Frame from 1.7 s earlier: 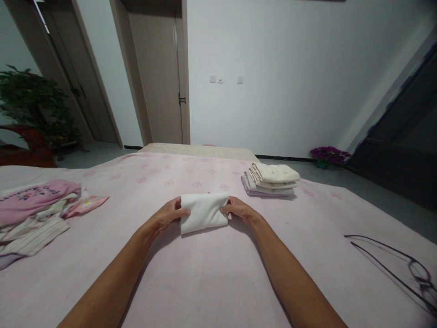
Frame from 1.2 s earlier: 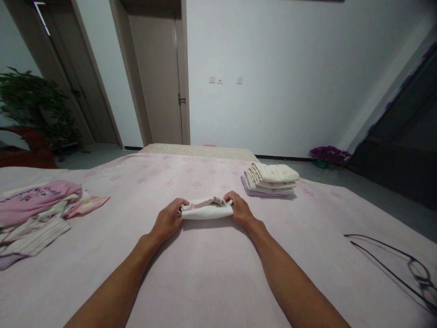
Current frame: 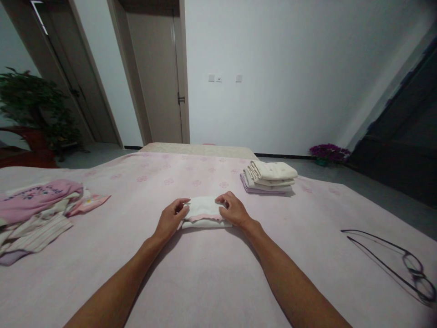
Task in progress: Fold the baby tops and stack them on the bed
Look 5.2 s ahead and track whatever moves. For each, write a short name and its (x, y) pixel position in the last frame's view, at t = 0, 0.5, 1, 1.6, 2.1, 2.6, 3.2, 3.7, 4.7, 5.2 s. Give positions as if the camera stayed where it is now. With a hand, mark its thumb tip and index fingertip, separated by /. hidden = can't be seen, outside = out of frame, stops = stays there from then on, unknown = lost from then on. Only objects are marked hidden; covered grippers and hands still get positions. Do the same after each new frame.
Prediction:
white baby top with pink trim: (203, 212) (203, 212) (202, 208) (246, 166) (280, 165) stops
left hand: (188, 206)/(190, 202) (190, 209)/(192, 205) (192, 221)/(198, 216) (172, 201)/(173, 196) (179, 206)/(181, 203) (180, 207)/(183, 205) (180, 208)/(184, 209) (179, 209)/(183, 209) (179, 209)/(182, 210) (113, 195)/(119, 189)
right hand: (224, 209)/(217, 202) (219, 205)/(211, 199) (203, 229)/(198, 205) (255, 161)/(253, 159) (282, 160)/(281, 161) (271, 164)/(271, 160) (263, 170)/(264, 164) (236, 207)/(235, 196) (231, 220)/(229, 210) (232, 219)/(230, 210)

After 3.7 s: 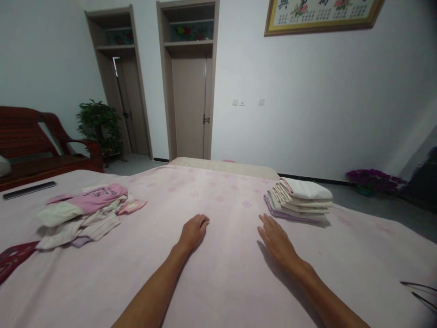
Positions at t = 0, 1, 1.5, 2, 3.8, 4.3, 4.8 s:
pink baby top with cream sleeves: (89, 201) (89, 201) (89, 201) (86, 202) (219, 225) stops
bunch of striped and purple baby clothes: (92, 225) (92, 225) (92, 225) (92, 225) hidden (143, 189) (152, 204)
left hand: (206, 223)/(209, 223) (206, 223)/(208, 224) (155, 202)/(159, 197) (89, 205)/(79, 207) unknown
right hand: (262, 230)/(260, 218) (256, 243)/(254, 232) (258, 242)/(255, 233) stops

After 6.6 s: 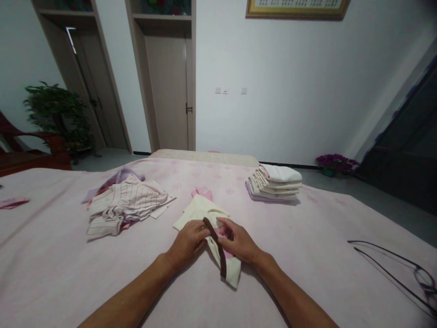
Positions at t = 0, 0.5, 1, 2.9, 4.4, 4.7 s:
pink baby top with cream sleeves: (214, 235) (212, 224) (210, 229) (212, 254) (215, 253) (205, 242)
left hand: (207, 239)/(217, 233) (185, 222)/(190, 223) (181, 224)/(184, 225) (193, 206)/(196, 203) (206, 223)/(212, 211) (186, 204)/(197, 193)
right hand: (220, 238)/(217, 224) (245, 222)/(242, 216) (235, 229)/(233, 222) (265, 218)/(269, 220) (229, 213)/(224, 219) (231, 212)/(229, 207)

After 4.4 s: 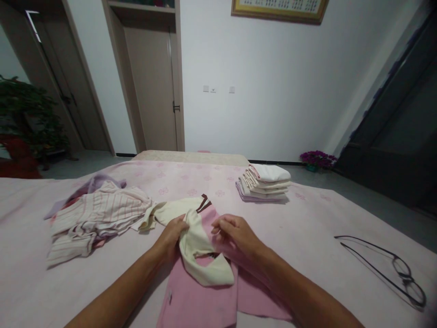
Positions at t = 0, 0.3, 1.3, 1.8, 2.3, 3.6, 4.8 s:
pink baby top with cream sleeves: (205, 264) (193, 254) (165, 254) (184, 240) (209, 237) (207, 256) (208, 256)
bunch of striped and purple baby clothes: (96, 216) (96, 216) (96, 216) (96, 216) (96, 216) (96, 216) (62, 217)
left hand: (193, 233)/(200, 219) (169, 215)/(182, 201) (126, 207)/(136, 202) unknown
right hand: (218, 221)/(214, 228) (221, 217)/(219, 212) (181, 211)/(179, 211) (247, 190)/(246, 191) (256, 179)/(254, 178) (262, 211)/(261, 206) (254, 217)/(254, 209)

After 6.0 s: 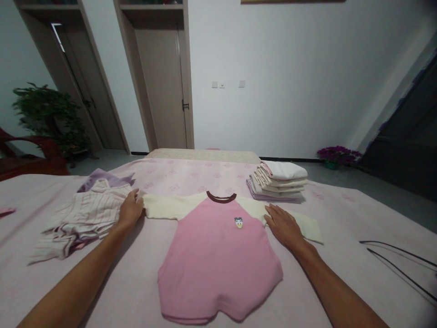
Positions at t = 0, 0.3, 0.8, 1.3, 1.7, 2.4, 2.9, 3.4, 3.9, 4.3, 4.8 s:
bunch of striped and purple baby clothes: (85, 211) (85, 211) (85, 211) (85, 211) (85, 211) (85, 211) (85, 211) (81, 214) (78, 215) (75, 215) (84, 213)
left hand: (144, 199)/(142, 188) (160, 211)/(162, 204) (173, 266)/(176, 233) (161, 288)/(171, 266) (201, 217)/(201, 208) (203, 204)/(200, 195) (183, 203)/(184, 194) (134, 214)/(139, 198) (136, 215)/(145, 209) (143, 206)/(146, 209) (191, 195)/(189, 195)
right hand: (267, 217)/(266, 208) (270, 215)/(268, 210) (274, 267)/(255, 242) (281, 279)/(268, 264) (251, 205)/(246, 200) (246, 195)/(243, 193) (223, 224)/(226, 211) stops

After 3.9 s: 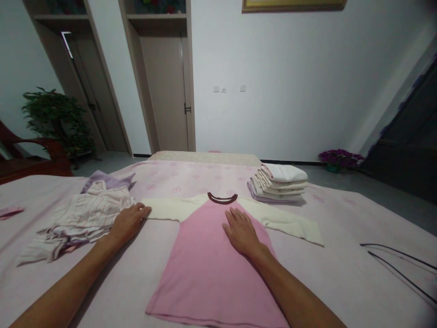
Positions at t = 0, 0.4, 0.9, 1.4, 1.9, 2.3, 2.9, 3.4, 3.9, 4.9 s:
left hand: (140, 215)/(149, 210) (147, 207)/(149, 210) (193, 196)/(191, 196) (201, 203)/(202, 194) (166, 206)/(163, 197) (161, 207)/(153, 200) (159, 208)/(152, 202) (158, 209)/(154, 205) (157, 209)/(155, 206) (163, 210)/(163, 203)
right hand: (225, 225)/(227, 213) (225, 225)/(226, 213) (226, 225)/(226, 213) (226, 225)/(226, 213) (226, 225)/(226, 214) (231, 222)/(228, 213) (271, 221)/(273, 212) (314, 228)/(321, 225) (324, 227)/(320, 219) (248, 213)/(248, 205)

